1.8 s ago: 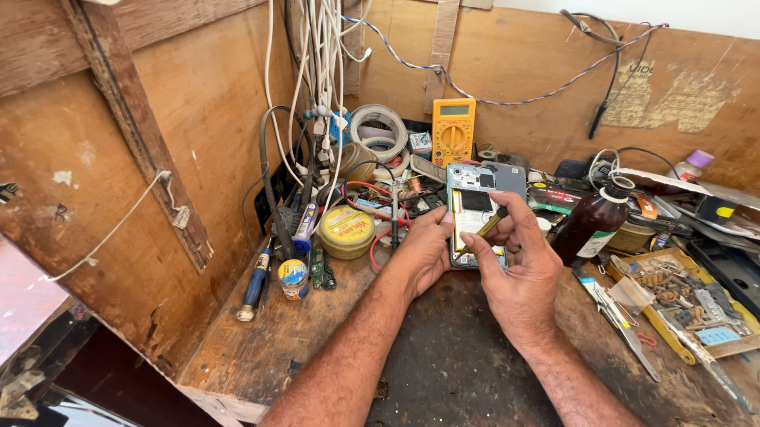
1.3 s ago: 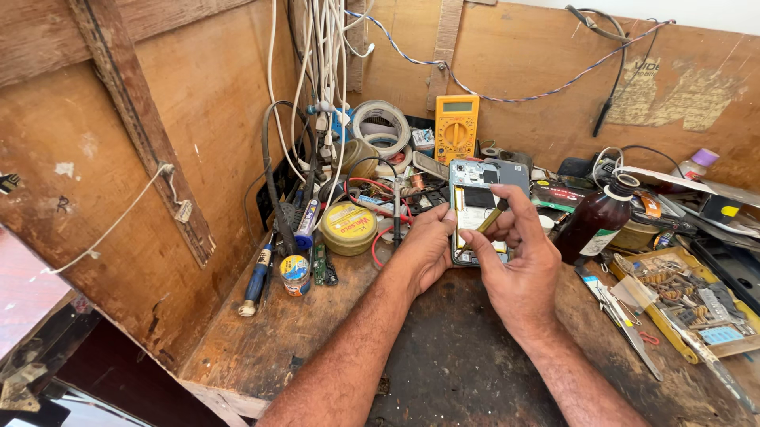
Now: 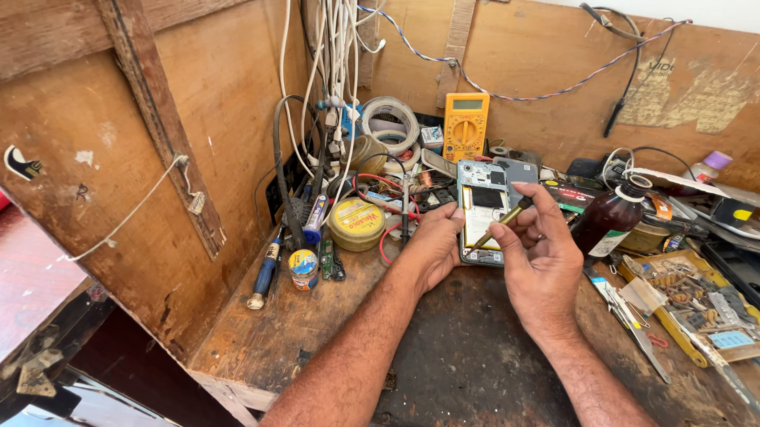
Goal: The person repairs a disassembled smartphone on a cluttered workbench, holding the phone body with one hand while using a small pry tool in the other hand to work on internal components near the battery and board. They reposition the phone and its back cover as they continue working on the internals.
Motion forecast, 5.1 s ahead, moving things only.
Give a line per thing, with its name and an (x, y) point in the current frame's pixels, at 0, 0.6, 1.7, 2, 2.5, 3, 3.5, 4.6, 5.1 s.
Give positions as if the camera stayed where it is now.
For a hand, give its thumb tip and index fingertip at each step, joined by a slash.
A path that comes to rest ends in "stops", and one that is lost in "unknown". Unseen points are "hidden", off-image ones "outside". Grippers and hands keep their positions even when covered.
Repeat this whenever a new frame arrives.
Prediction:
right hand: (491, 226)/(518, 181) (494, 230)/(520, 184) (484, 227)/(505, 184) (493, 226)/(507, 179) (476, 230)/(502, 184) (484, 240)/(508, 192) (483, 235)/(513, 183) (504, 222)/(523, 176) (484, 228)/(510, 179)

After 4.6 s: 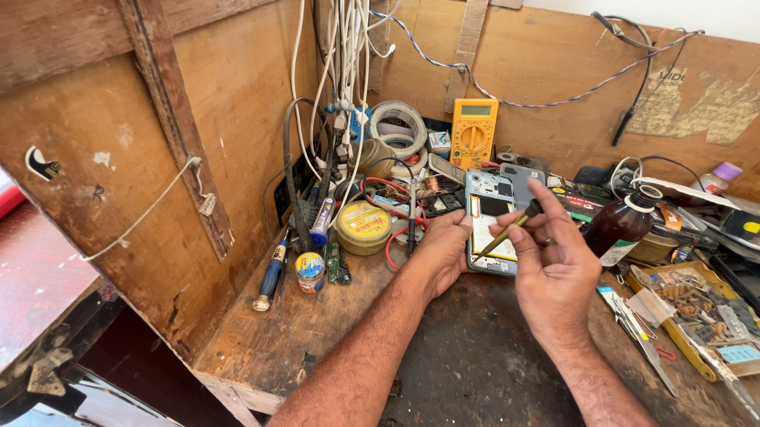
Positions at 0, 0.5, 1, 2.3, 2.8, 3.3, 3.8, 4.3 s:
small brass-colored screwdriver tool: (507, 230) (503, 229) (502, 232) (515, 226) (539, 223) (510, 250) (492, 255) (582, 288)
right hand: (510, 229)/(531, 183) (491, 234)/(517, 186) (496, 225)/(521, 184) (513, 233)/(554, 176) (534, 225)/(573, 181) (484, 262)/(508, 261) (482, 263)/(494, 255) (552, 289)/(575, 297)

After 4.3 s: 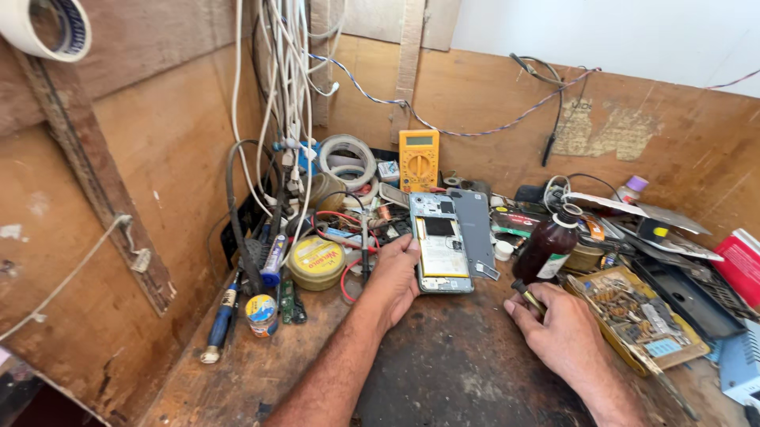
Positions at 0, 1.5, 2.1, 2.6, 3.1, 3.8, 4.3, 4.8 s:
small brass-colored screwdriver tool: (531, 299) (479, 289) (509, 291) (527, 284) (524, 289) (483, 280) (470, 280) (463, 282)
left hand: (421, 242)/(435, 234) (430, 242)/(444, 233) (431, 241)/(444, 232) (430, 242)/(445, 234) (430, 241)/(444, 235) (434, 242)/(447, 236) stops
right hand: (505, 302)/(526, 307) (474, 298)/(481, 283) (496, 299)/(507, 294) (507, 284)/(516, 279) (492, 302)/(522, 303) (467, 289)/(478, 283) (460, 290)/(469, 280) (462, 293)/(470, 276)

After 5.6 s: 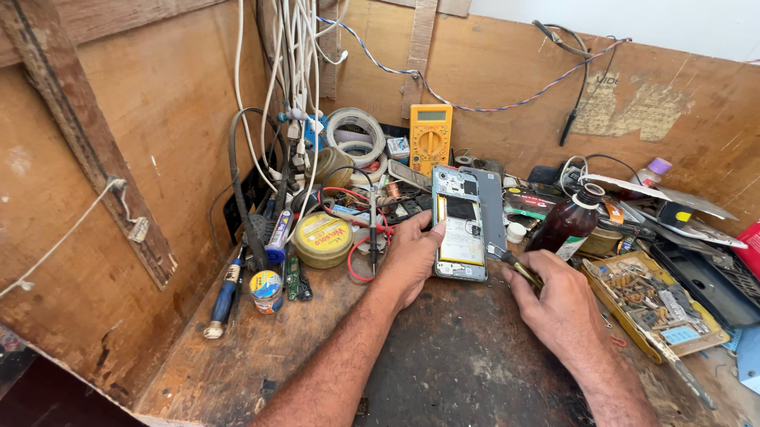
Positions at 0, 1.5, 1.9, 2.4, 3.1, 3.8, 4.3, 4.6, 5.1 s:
small brass-colored screwdriver tool: (522, 270) (517, 274) (514, 267) (473, 272) (527, 267) (512, 265) (459, 264) stops
right hand: (508, 274)/(521, 270) (503, 283)/(516, 281) (497, 272)/(506, 263) (464, 283)/(473, 270) (511, 273)/(521, 271) (494, 269)/(505, 261) (455, 278)/(462, 264) (450, 273)/(458, 260) (450, 273)/(459, 259)

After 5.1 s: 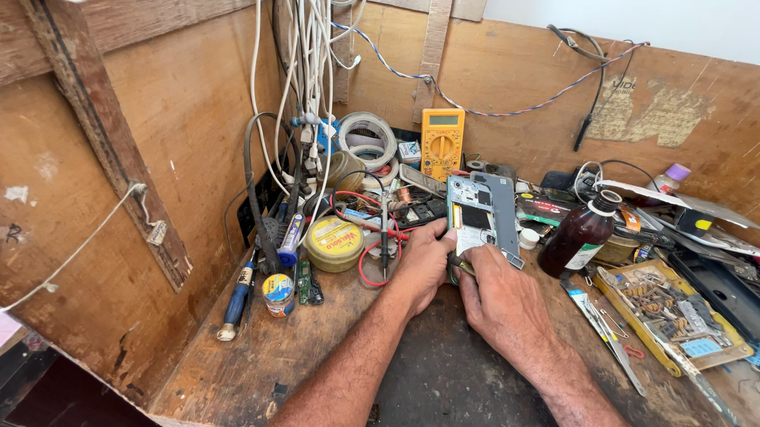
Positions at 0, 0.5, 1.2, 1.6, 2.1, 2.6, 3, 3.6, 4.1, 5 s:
small brass-colored screwdriver tool: (465, 267) (466, 266) (534, 241) (525, 247) (498, 247) (495, 247) (487, 243) (486, 237) (489, 238) (494, 242)
right hand: (461, 279)/(470, 265) (466, 277)/(473, 264) (523, 249)/(518, 242) (510, 250)/(530, 223) (491, 253)/(525, 210) (484, 253)/(518, 212) (475, 254)/(504, 203) (472, 245)/(505, 195) (481, 244)/(513, 193) (497, 241)/(526, 192)

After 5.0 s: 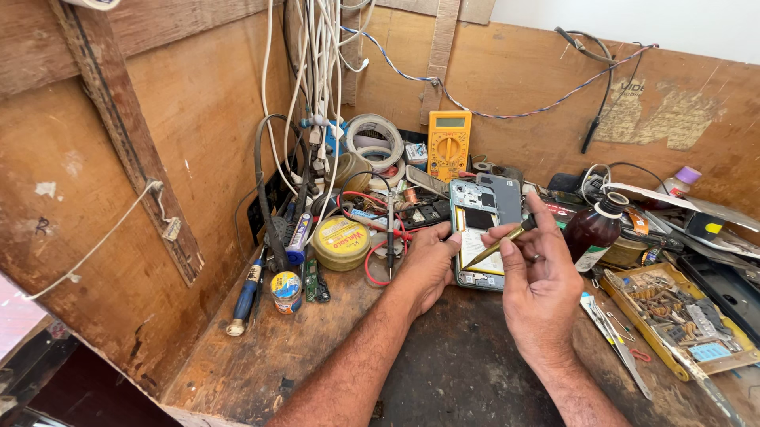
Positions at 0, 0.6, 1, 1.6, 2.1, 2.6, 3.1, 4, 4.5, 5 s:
opened smartphone with exposed battery: (477, 232) (481, 232) (481, 231) (482, 233) (472, 231) (470, 259) (468, 270) (467, 278) stops
small brass-colored screwdriver tool: (500, 243) (490, 267) (483, 271) (507, 261) (545, 282) (569, 260) (571, 241) (548, 217) (551, 224) (551, 227)
left hand: (463, 231)/(478, 226) (467, 231)/(481, 227) (467, 233)/(480, 225) (469, 230)/(483, 225) (444, 224)/(461, 220) (468, 237)/(478, 230) (472, 250)/(473, 234) (467, 260)/(469, 220) (435, 220)/(468, 230) (436, 220)/(465, 227)
right hand: (502, 243)/(532, 194) (472, 276)/(481, 270) (469, 278)/(478, 271) (496, 268)/(505, 263) (527, 287)/(539, 282) (557, 260)/(557, 242) (560, 252)/(547, 240) (539, 214)/(580, 181) (541, 222)/(585, 189) (545, 222)/(592, 189)

